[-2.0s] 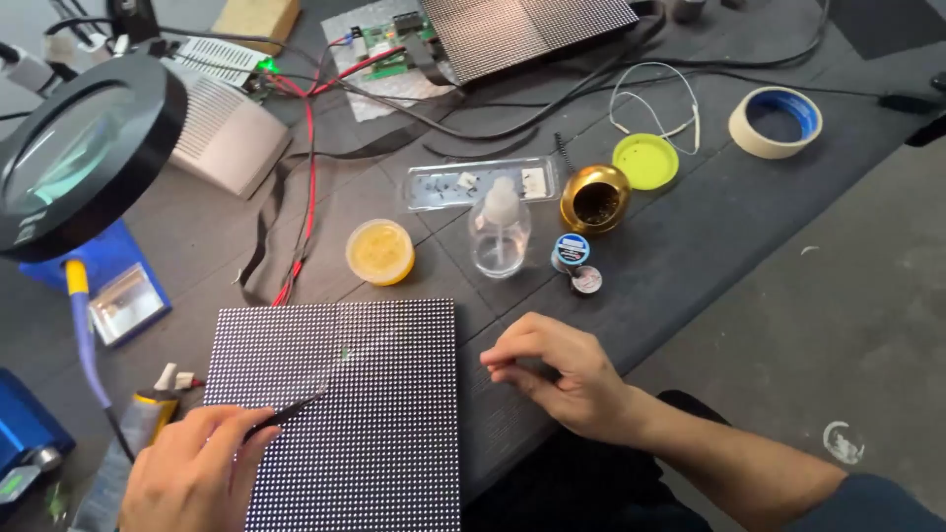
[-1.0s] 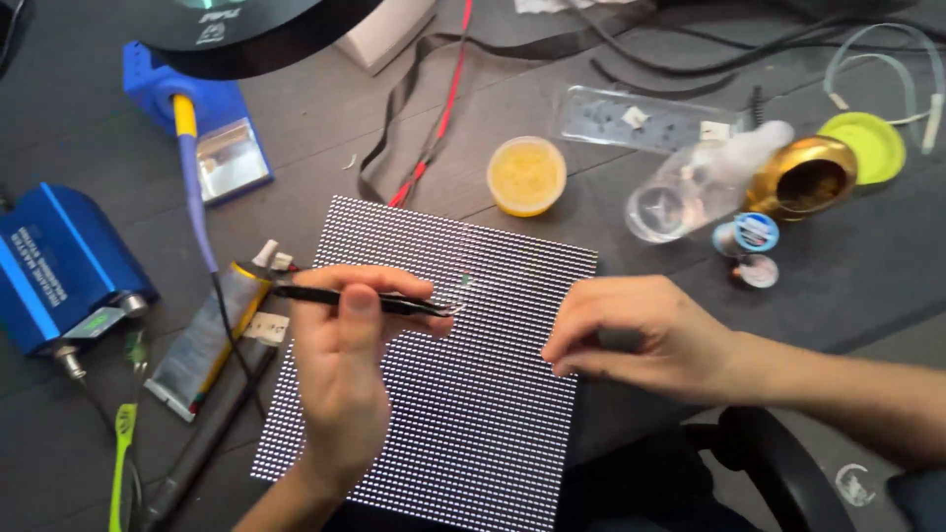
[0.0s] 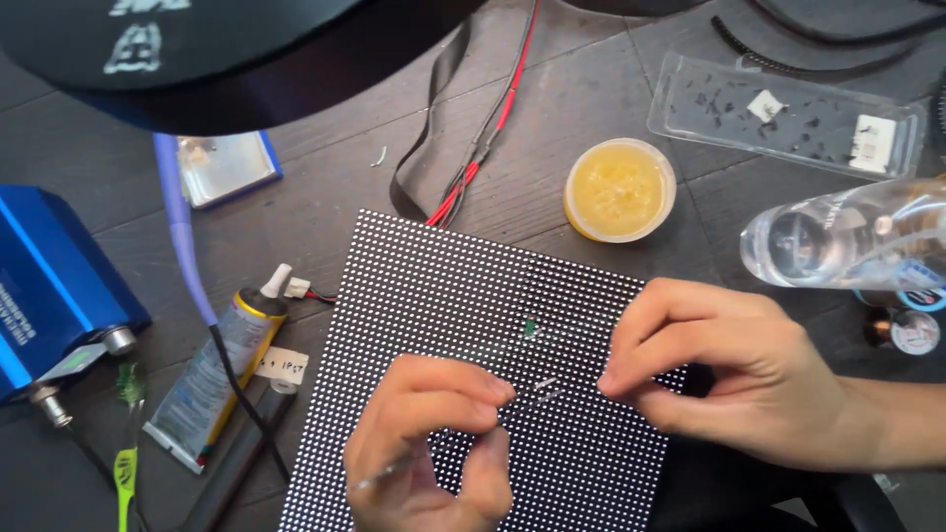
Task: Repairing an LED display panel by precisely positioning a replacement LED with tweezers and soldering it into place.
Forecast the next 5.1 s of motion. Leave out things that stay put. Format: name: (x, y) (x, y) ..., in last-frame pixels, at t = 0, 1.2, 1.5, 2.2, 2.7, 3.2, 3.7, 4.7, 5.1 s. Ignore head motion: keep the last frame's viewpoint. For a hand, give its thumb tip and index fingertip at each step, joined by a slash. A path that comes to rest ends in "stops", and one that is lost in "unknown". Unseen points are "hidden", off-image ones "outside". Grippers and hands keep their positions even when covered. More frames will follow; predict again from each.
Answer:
black metal tweezers: (436, 440) (547, 451) (564, 436) (562, 445) (555, 448) (549, 452) stops
left hand: (498, 419)/(488, 416) (559, 457)/(569, 473) (573, 492)/(582, 481) (571, 466)/(578, 473) (569, 478)/(573, 475) (556, 449)/(568, 468) (553, 441)/(566, 465) (561, 453)/(565, 467) (560, 451)/(566, 472)
right hand: (622, 393)/(606, 390) (614, 419)/(614, 339) (616, 417)/(614, 349) (613, 418)/(613, 366) (617, 420)/(609, 367) (618, 415)/(612, 366) (610, 416)/(615, 366) (613, 419)/(617, 365) (612, 424)/(614, 365)

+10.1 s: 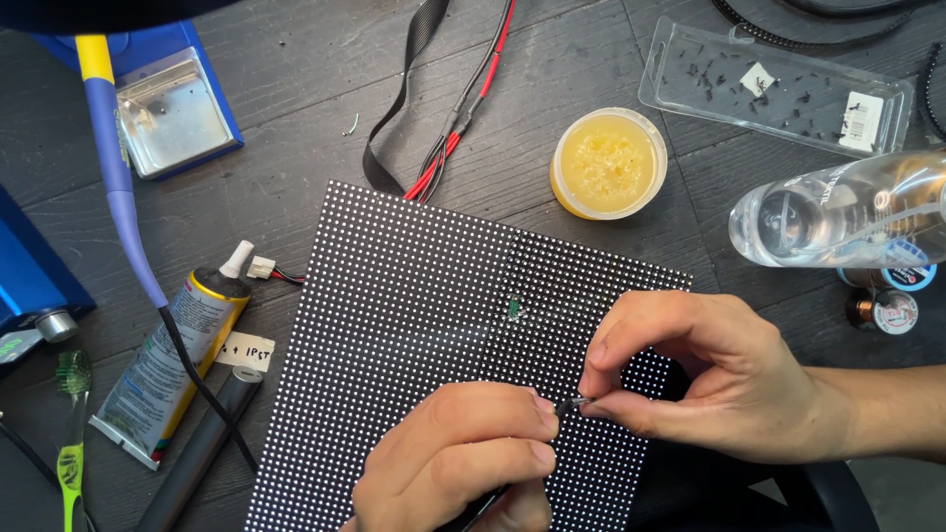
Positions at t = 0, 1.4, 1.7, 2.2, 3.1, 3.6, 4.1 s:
black metal tweezers: (522, 458) outside outside outside outside outside (476, 404)
left hand: (543, 444)/(554, 459) (575, 500)/(583, 516) outside outside outside outside (507, 407)/(504, 371)
right hand: (593, 413)/(597, 364) (756, 400)/(769, 380) (719, 460)/(721, 413) outside outside outside outside

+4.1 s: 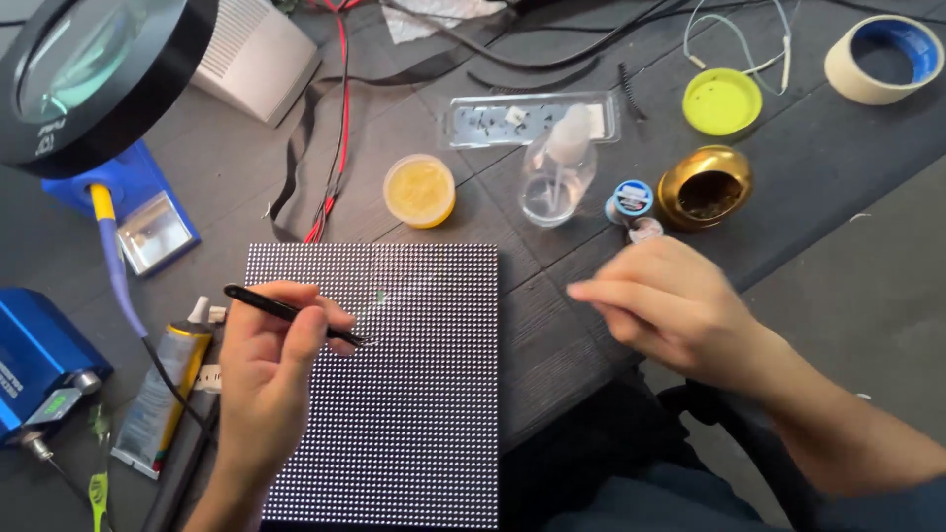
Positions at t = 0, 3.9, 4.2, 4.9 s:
black metal tweezers: (293, 315) hidden (119, 405) (237, 335)
left hand: (311, 314)/(311, 299) (199, 432)/(210, 425) (160, 397)/(138, 389) (257, 312)/(255, 288)

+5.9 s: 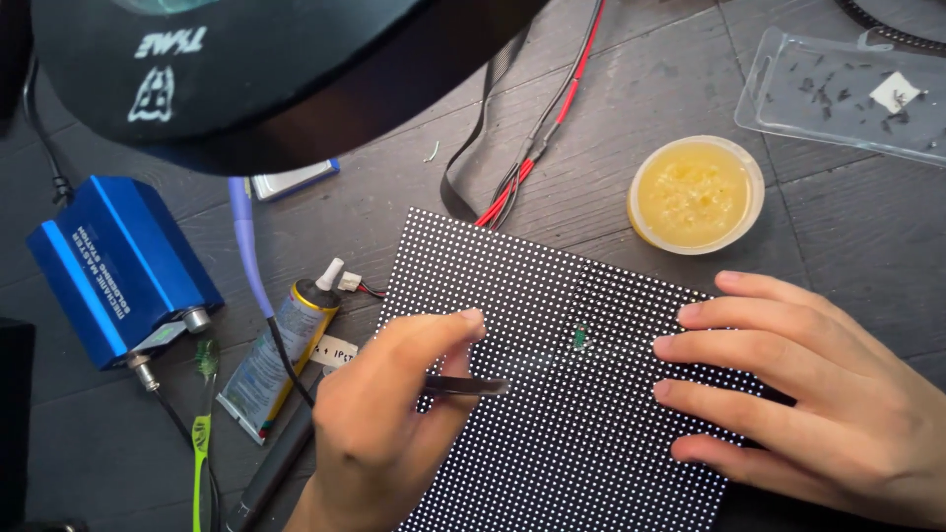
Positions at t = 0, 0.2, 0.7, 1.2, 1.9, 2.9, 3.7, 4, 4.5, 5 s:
black metal tweezers: (455, 386) (395, 379) (559, 523) outside outside (782, 415) (725, 408) (730, 405) (737, 374) (718, 367)
blue and yellow soldering iron: (239, 199) (239, 199) (239, 199) (239, 199) (239, 199) (193, 427) (370, 485) (429, 505) (462, 475) (496, 467)
left hand: (460, 358)/(469, 327) (421, 381)/(405, 349) outside/(534, 526) outside outside unknown
right hand: (676, 447)/(664, 392) (671, 455)/(658, 398) outside/(694, 459) outside outside (743, 419)/(685, 376) (690, 414)/(647, 364) (695, 421)/(650, 369) (692, 381)/(658, 344) (667, 378)/(647, 345)

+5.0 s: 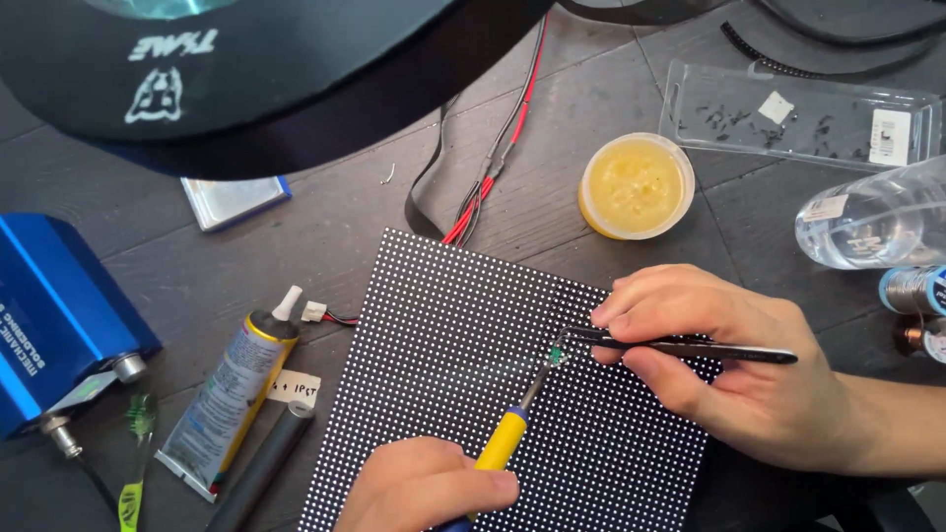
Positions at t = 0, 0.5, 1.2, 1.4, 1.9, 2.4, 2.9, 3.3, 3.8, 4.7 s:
blue and yellow soldering iron: (480, 480) (472, 471) (486, 465) (490, 461) (490, 461) (490, 462) (488, 459) stops
left hand: (481, 527)/(513, 484) (450, 512)/(493, 478) (478, 507)/(509, 470) (473, 505)/(510, 467) (470, 511)/(510, 467) (467, 509)/(509, 470) (459, 508)/(501, 464) (458, 508)/(500, 465) (449, 530)/(460, 505) (452, 516)/(479, 487)

